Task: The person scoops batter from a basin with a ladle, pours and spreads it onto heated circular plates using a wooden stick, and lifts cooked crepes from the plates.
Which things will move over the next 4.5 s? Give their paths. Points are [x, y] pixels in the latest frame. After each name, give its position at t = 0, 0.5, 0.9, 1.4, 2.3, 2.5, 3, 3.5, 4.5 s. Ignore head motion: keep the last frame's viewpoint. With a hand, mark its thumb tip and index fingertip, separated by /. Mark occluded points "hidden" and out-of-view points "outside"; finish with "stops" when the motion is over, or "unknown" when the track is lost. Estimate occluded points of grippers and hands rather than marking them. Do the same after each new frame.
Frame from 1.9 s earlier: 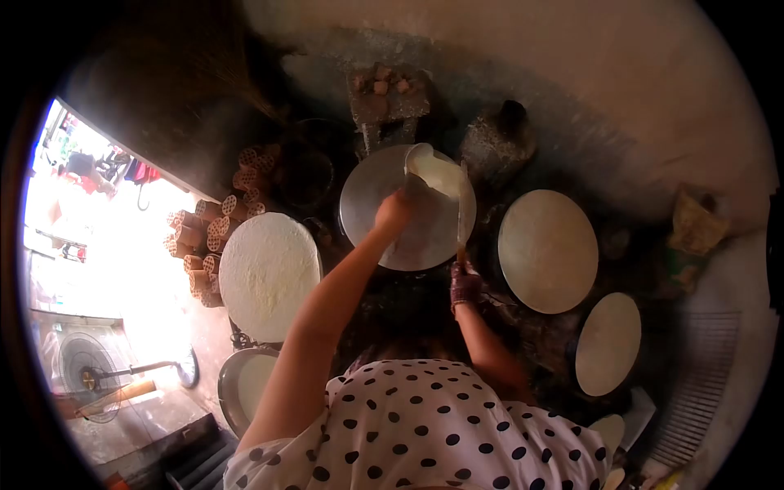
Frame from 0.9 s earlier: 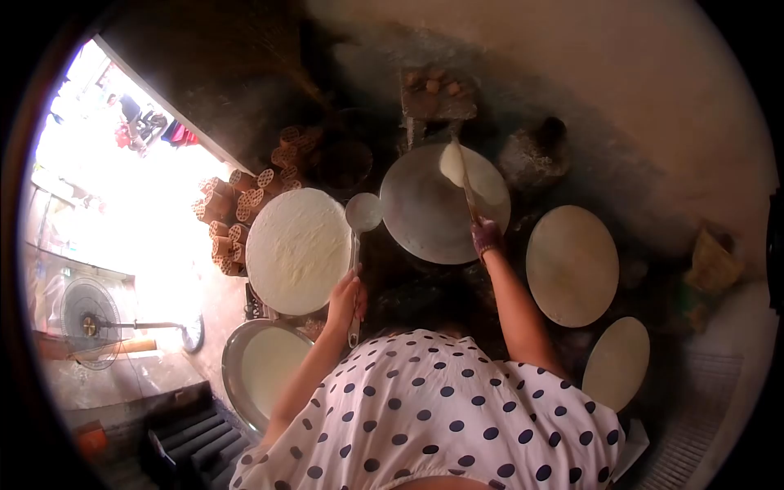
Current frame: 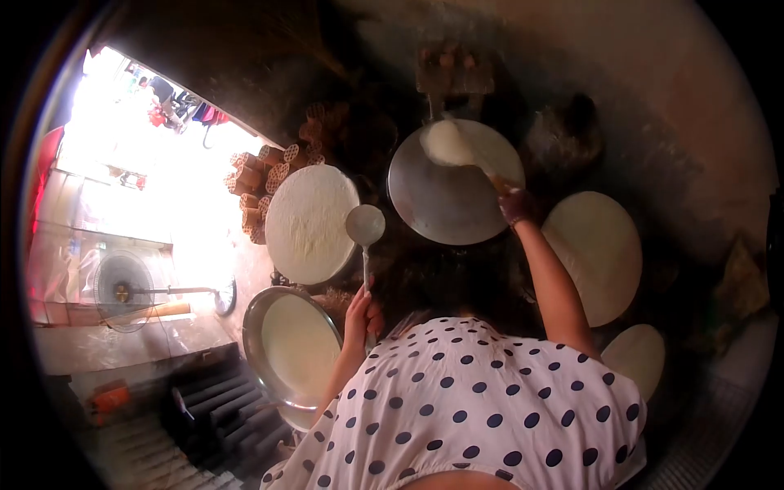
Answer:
metal ladle: [366, 251] [369, 254] [369, 254] [363, 264] [361, 292] [354, 300] [325, 331] [334, 320] [370, 281]
long wooden spreading stick: [483, 167] [468, 167] [465, 165] [448, 186] [497, 202] [445, 202] [400, 225] [433, 239] [476, 188]
left hand: [367, 295]/[372, 279] [371, 294]/[375, 279] [370, 294]/[375, 278] [369, 301]/[372, 287] [368, 325]/[369, 310] [358, 334]/[361, 319] [328, 365]/[333, 350] [332, 354]/[338, 340] [356, 330]/[366, 311]
right hand: [500, 194]/[506, 191] [494, 193]/[497, 186] [495, 194]/[497, 183] [487, 199]/[490, 193] [533, 225]/[530, 215] [457, 241]/[458, 247] [400, 253]/[399, 258] [438, 261]/[435, 272] [501, 224]/[497, 224]

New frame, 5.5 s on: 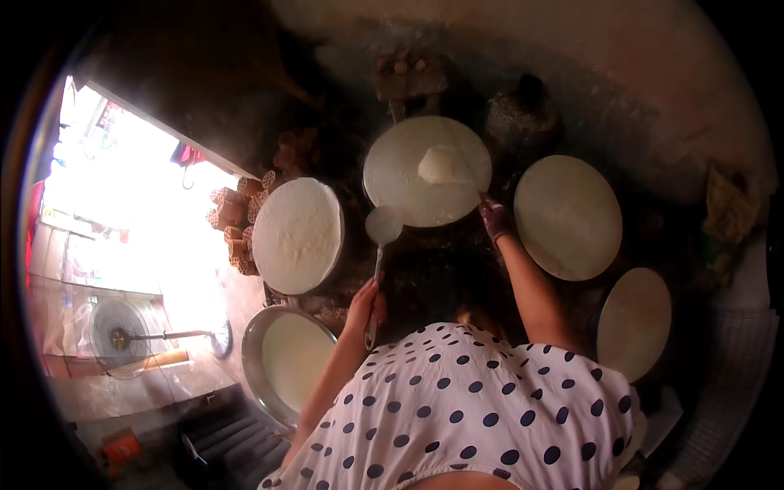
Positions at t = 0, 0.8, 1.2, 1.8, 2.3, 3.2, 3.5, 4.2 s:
metal ladle: [380, 252] [370, 202] [355, 282] [293, 347] [267, 352] [237, 378] [293, 354] [495, 471]
long wooden spreading stick: [469, 178] [435, 192] [420, 232] [445, 236] [328, 156] [343, 197] [469, 311] outside
round pale crepe: [298, 235] [298, 235] [298, 235] [298, 235] [306, 232] [302, 255] [392, 318] outside
left hand: [373, 285]/[382, 274] [370, 235]/[377, 226] [351, 304]/[360, 296] [300, 379]/[306, 364] [283, 388]/[285, 374] [255, 405]/[253, 392] [295, 382]/[299, 367] [461, 484]/[476, 478]
right hand: [480, 205]/[480, 197] [473, 218]/[474, 217] [450, 263]/[451, 249] [448, 276]/[457, 258] [349, 184]/[363, 178] [351, 226]/[360, 226] [440, 338]/[442, 340] outside

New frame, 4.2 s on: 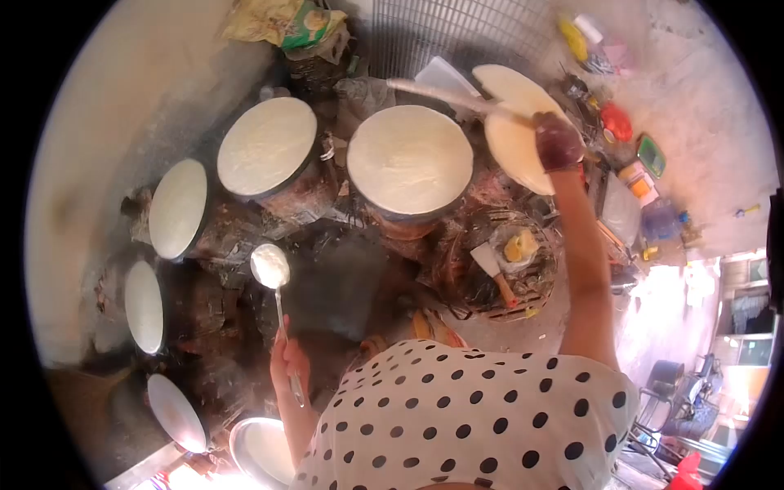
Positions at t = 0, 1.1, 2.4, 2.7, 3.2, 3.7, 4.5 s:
metal ladle: [278, 298] [293, 461] outside outside [187, 452] [140, 376] [156, 400]
long wooden spreading stick: [472, 103] [262, 371] [204, 468] [191, 455] [178, 395] [144, 340] [159, 365]
left hand: [281, 338]/[286, 319] [323, 468]/[314, 459] outside outside [193, 454]/[191, 448] [147, 377]/[145, 377] [168, 398]/[166, 399]
right hand: [543, 124]/[543, 121] [305, 359]/[298, 352] [193, 439]/[193, 443] [181, 431]/[178, 442] [172, 356]/[165, 364] [153, 319]/[146, 320] [171, 365]/[171, 358]

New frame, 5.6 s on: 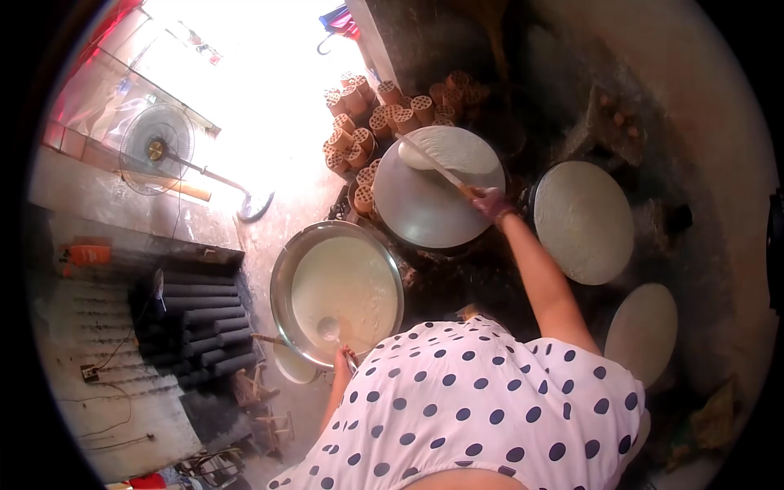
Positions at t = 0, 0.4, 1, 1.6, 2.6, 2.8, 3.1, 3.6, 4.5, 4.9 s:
metal ladle: [334, 339] [336, 336] [324, 341] [331, 350] [344, 365] [343, 363] [335, 352] [315, 354] [313, 336] [327, 317]
long wooden spreading stick: [446, 173] [443, 175] [465, 167] [435, 192] [448, 198] [447, 197] [494, 217] [427, 245] [428, 269] [450, 255]
left hand: [344, 346]/[345, 344] [347, 347]/[351, 350] [348, 357]/[344, 360] [352, 360]/[351, 365] [368, 377]/[364, 375] [365, 380]/[361, 378] [354, 373]/[349, 371] [330, 385]/[324, 381] [330, 369]/[323, 364] [347, 354]/[341, 349]
right hand: [470, 200]/[470, 189] [468, 200]/[469, 193] [484, 197]/[484, 183] [472, 208]/[468, 195] [485, 202]/[477, 190] [477, 203]/[469, 192] [507, 248]/[506, 236] [422, 279]/[419, 284] [437, 291]/[436, 297] [478, 278]/[474, 281]

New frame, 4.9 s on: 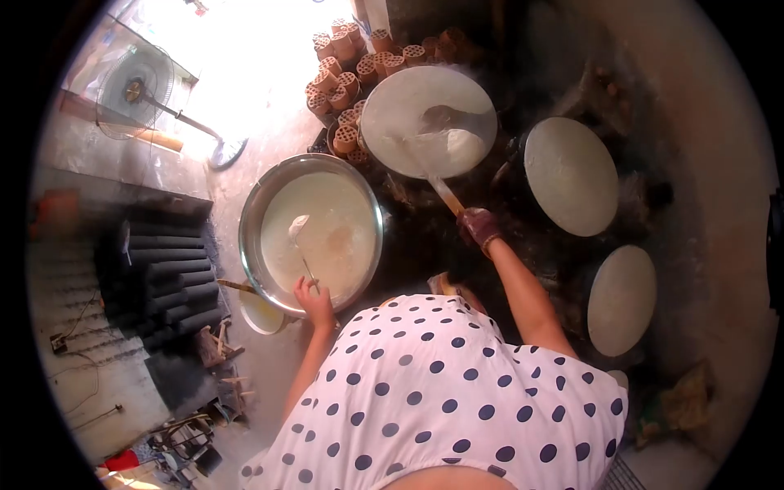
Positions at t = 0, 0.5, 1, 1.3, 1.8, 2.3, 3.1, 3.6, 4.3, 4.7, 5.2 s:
metal ladle: [301, 249] [314, 211] [335, 205] [345, 206] [373, 208] [392, 158] [386, 212] [511, 344] [498, 457] [502, 472] outside
long wooden spreading stick: [439, 186] [481, 174] [495, 136] [494, 136] [468, 139] [479, 156] [442, 198] [495, 356] outside outside outside
left hand: [321, 291]/[315, 285] [344, 249]/[339, 241] [347, 245]/[351, 235] [353, 249]/[357, 237] [370, 247]/[376, 236] [400, 175]/[404, 177] [380, 240]/[386, 233] [463, 338]/[473, 344] [472, 456]/[477, 451] [476, 479]/[481, 471] outside
right hand: [466, 212]/[461, 215] [500, 202]/[496, 210] [499, 170]/[504, 158] [486, 173]/[487, 163] [482, 169]/[479, 160] [494, 205]/[495, 195] [470, 222]/[470, 212] [471, 386]/[473, 383] outside outside outside

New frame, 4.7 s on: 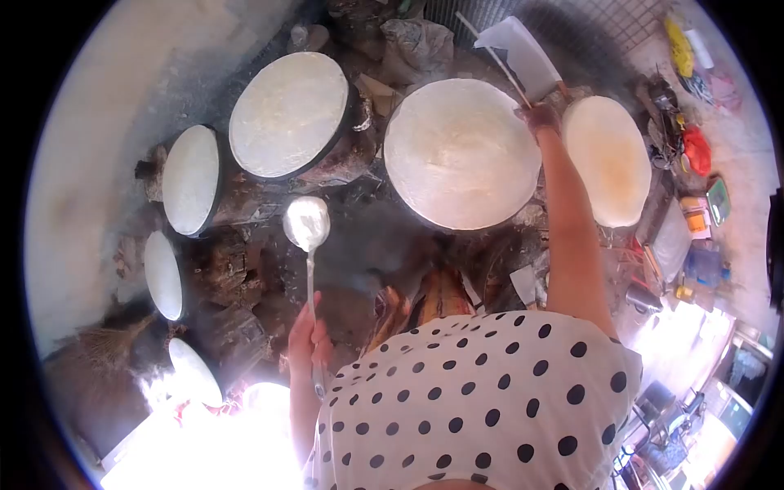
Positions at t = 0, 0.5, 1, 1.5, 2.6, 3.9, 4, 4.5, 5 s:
metal ladle: [310, 263] [286, 229] [279, 239] [296, 273] [372, 224] [309, 430] [313, 427] [297, 430] outside
long wooden spreading stick: [502, 67] [592, 50] [545, 100] [520, 69] [587, 177] [291, 417] [300, 423] [308, 432] [245, 471]
round pale crepe: [462, 154] [469, 149] [465, 153] [454, 158] [562, 166] stops
left hand: [308, 317]/[316, 298] [292, 302]/[296, 275] [284, 304]/[290, 278] [297, 315]/[305, 298] [351, 271]/[366, 257] [320, 434]/[320, 430] [324, 431]/[324, 429] [303, 430]/[303, 428] outside
right hand: [520, 106]/[529, 109] [601, 92]/[601, 100] [544, 141]/[546, 145] [528, 132]/[534, 137] [620, 208]/[620, 202] [297, 412]/[293, 406] [300, 421]/[299, 414] [318, 435]/[312, 427] [261, 468]/[251, 464]

